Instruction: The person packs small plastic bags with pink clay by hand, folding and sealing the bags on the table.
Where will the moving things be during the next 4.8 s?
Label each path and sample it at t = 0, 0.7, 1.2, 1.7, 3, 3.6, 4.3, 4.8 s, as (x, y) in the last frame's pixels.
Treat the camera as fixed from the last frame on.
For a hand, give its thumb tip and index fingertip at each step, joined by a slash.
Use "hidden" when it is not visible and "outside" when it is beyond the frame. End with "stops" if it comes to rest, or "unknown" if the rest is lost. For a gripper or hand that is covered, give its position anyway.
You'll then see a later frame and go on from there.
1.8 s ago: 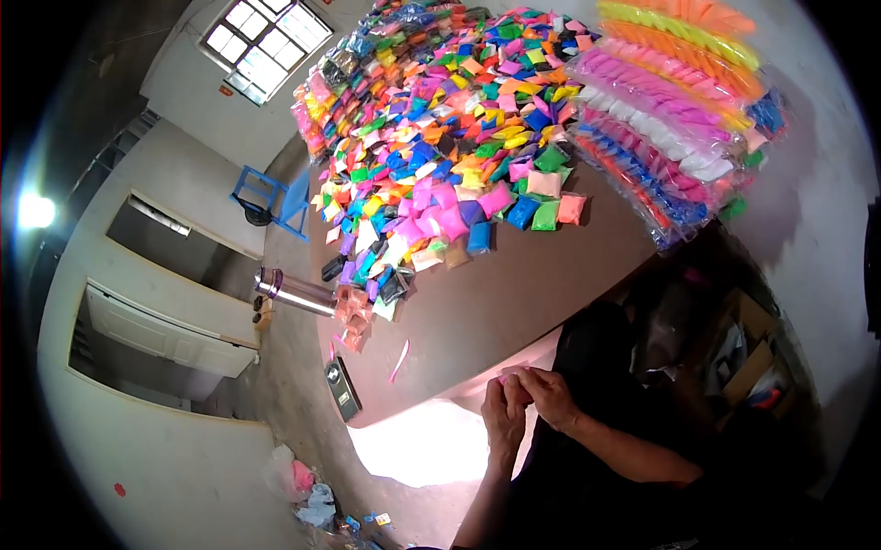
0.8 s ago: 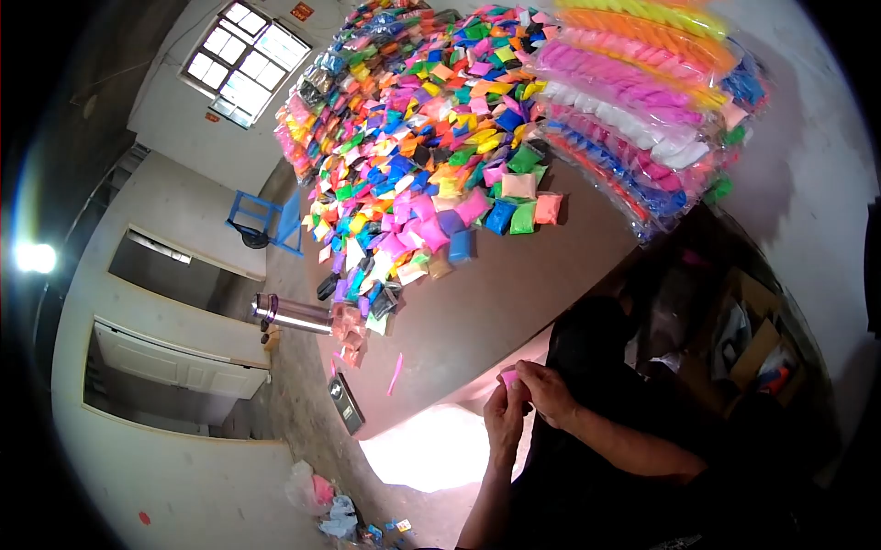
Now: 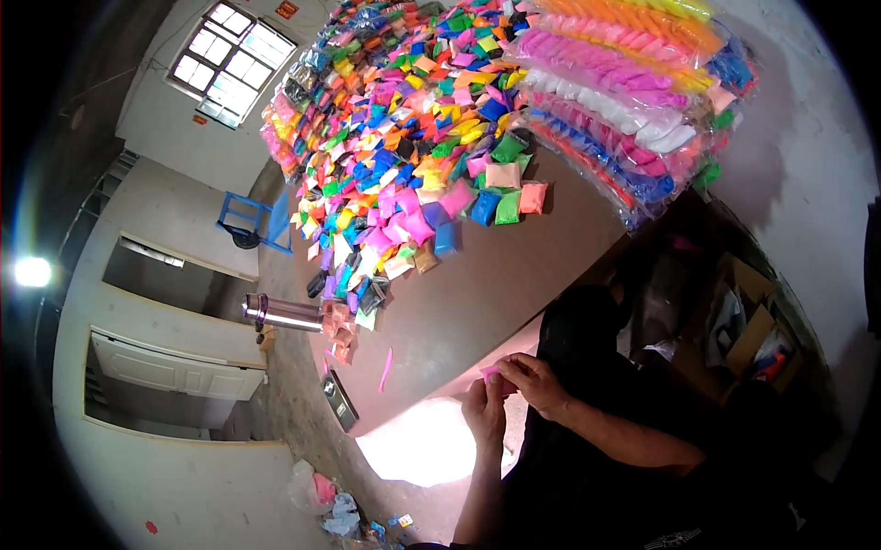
small bag of pink clay: (497, 378) (500, 391) (499, 389) (495, 384) (499, 397) stops
left hand: (491, 375)/(499, 379) (482, 382)/(491, 391) (486, 380)/(495, 394) (492, 381)/(499, 393) (483, 386)/(493, 392) (480, 387)/(487, 388) (478, 389)/(487, 395) (476, 389)/(488, 399)
right hand: (503, 364)/(494, 365) (497, 374)/(495, 374) (496, 371)/(497, 381) (499, 371)/(499, 379) (496, 377)/(496, 378) (493, 383)/(493, 381) stops

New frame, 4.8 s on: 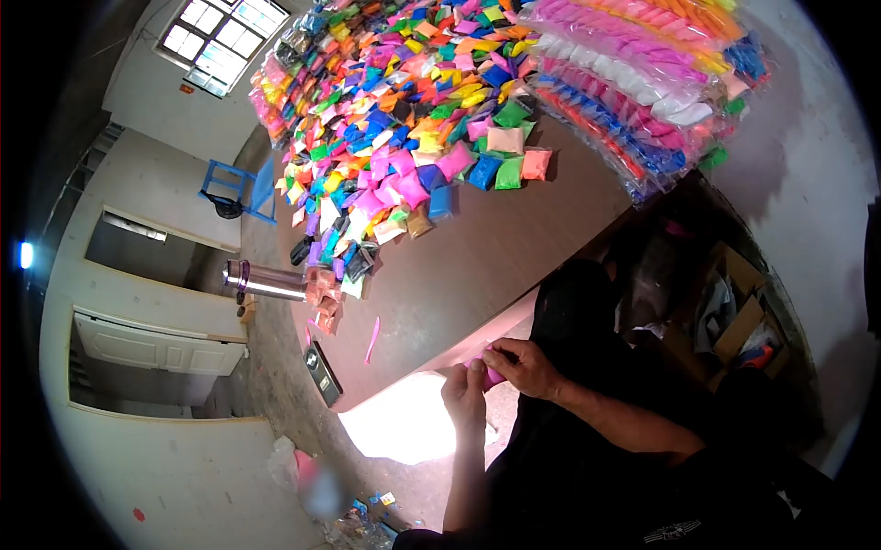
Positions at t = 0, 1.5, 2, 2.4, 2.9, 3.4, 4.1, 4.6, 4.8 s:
small bag of pink clay: (491, 373) (479, 355) (483, 358) (486, 362) (488, 366) (488, 372) (487, 373) (483, 367) (483, 368)

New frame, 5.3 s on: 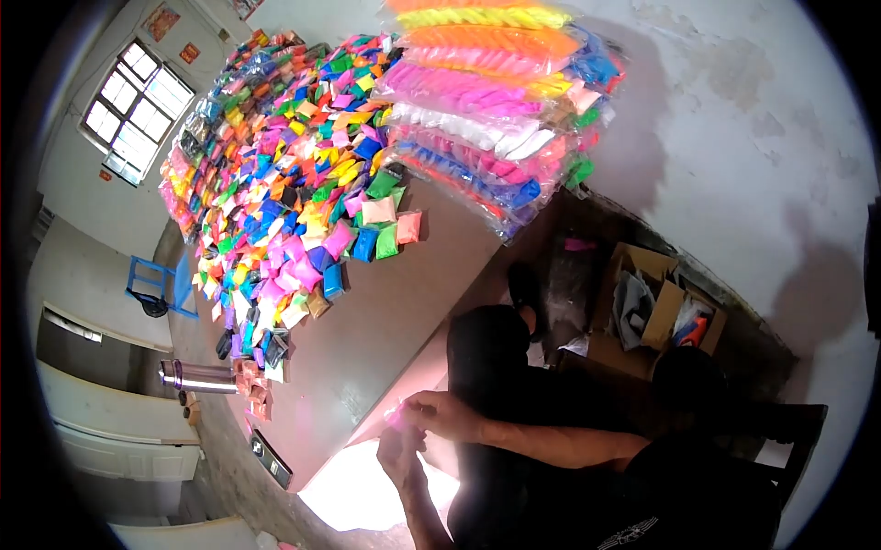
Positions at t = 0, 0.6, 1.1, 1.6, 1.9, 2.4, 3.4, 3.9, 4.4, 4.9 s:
small bag of pink clay: (399, 418) (402, 414) (406, 420) (415, 427) (415, 429) (415, 432) (402, 425) stops

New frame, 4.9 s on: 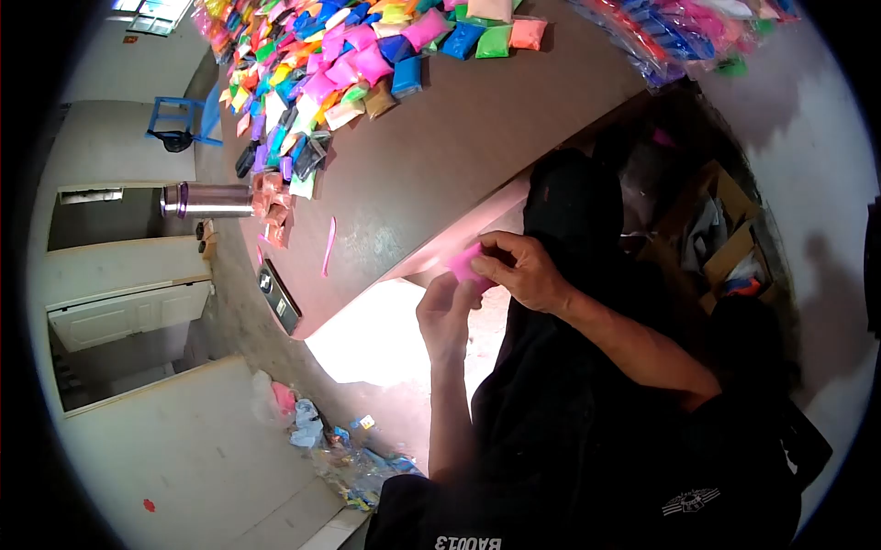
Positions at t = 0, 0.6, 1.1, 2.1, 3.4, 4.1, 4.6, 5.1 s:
small bag of pink clay: (467, 264) (440, 275) (383, 252) (376, 201) (388, 194) stops
pink plastic clay knife: (329, 245) (329, 245) (329, 245) (329, 240) hidden (387, 183) (375, 217) (377, 216)
left hand: (465, 278)/(468, 273) (419, 272)/(426, 268) (371, 250)/(376, 243) (319, 251)/(315, 253) (380, 215)/(382, 213) (374, 184)/(373, 185) (362, 220)/(361, 226) (366, 223)/(366, 225)
right hand: (475, 263)/(468, 254) (436, 263)/(437, 259) (373, 236)/(372, 231) (402, 204)/(387, 191) (421, 209)/(403, 197) stops

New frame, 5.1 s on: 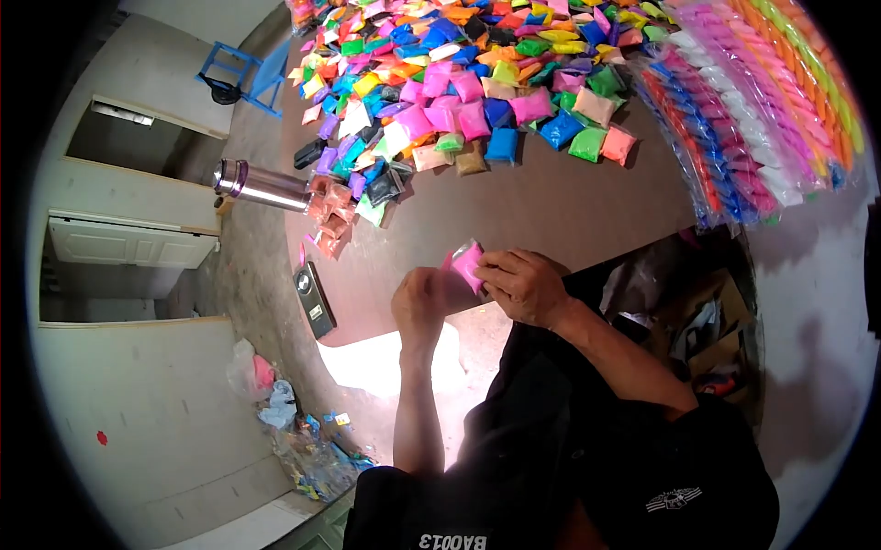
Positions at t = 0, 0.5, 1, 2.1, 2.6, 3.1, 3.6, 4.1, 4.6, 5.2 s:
small bag of pink clay: (468, 265) (470, 263) (470, 263) (469, 266) (469, 269) (469, 270) (471, 270) (468, 265) (542, 205) (430, 253)
pink plastic clay knife: (443, 267) (457, 250) (457, 249) (434, 272) (392, 271) (391, 268) (390, 269) (391, 270) (392, 270) (358, 277)
left hand: (436, 275)/(435, 276) (450, 257)/(449, 255) (447, 253)/(446, 254) (427, 276)/(424, 278) (387, 278)/(386, 280) (388, 278)/(386, 280) (387, 276)/(386, 278) (388, 277)/(389, 277) (388, 278)/(387, 278) (352, 284)/(352, 285)
right hand: (490, 283)/(481, 272) (492, 280)/(485, 273) (492, 282)/(486, 274) (489, 284)/(480, 274) (477, 299)/(462, 267) (473, 310)/(461, 268) (481, 311)/(465, 270) (487, 289)/(471, 268) (557, 228)/(551, 207) (440, 272)/(428, 262)

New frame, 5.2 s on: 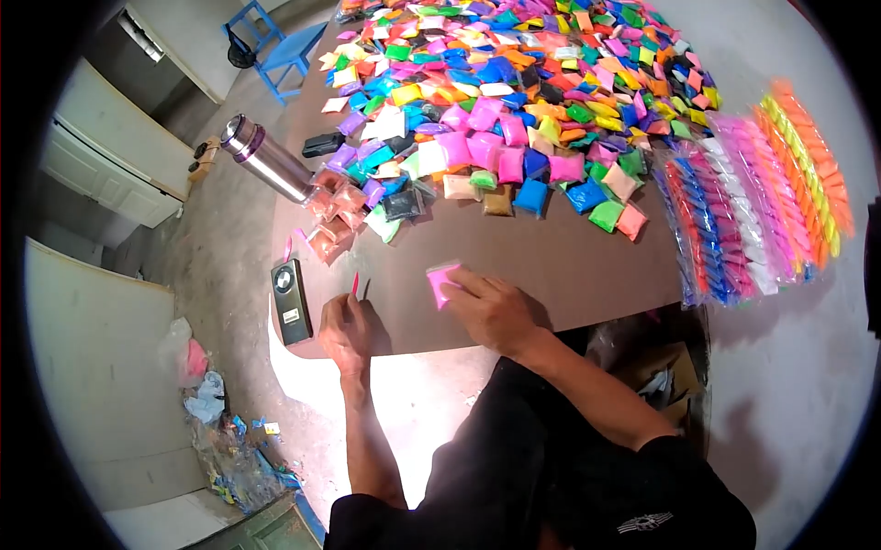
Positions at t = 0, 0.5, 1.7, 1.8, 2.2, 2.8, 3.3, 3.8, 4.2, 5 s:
small bag of pink clay: (443, 283) (393, 282) stops
small bag of pink clay: (454, 148) (454, 148) (505, 225) (511, 248) (503, 308) (476, 381) (472, 399) (465, 393) (469, 388) (467, 385)
left hand: (350, 297)/(347, 298) (346, 297)/(345, 297) (351, 301)/(350, 299) (354, 303)/(353, 300) (457, 329)/(451, 320) (477, 382)/(476, 383) (467, 386)/(472, 398) (471, 390)/(477, 393) (478, 394)/(487, 403) (484, 396)/(489, 399)
right hand: (458, 306)/(449, 293) (399, 303)/(390, 288) (519, 239)/(509, 225) (527, 261)/(516, 243) (529, 312)/(517, 301) (492, 371)/(481, 374) (482, 384)/(475, 390) (481, 381)/(471, 388) (487, 379)/(487, 397) (491, 382)/(480, 386)

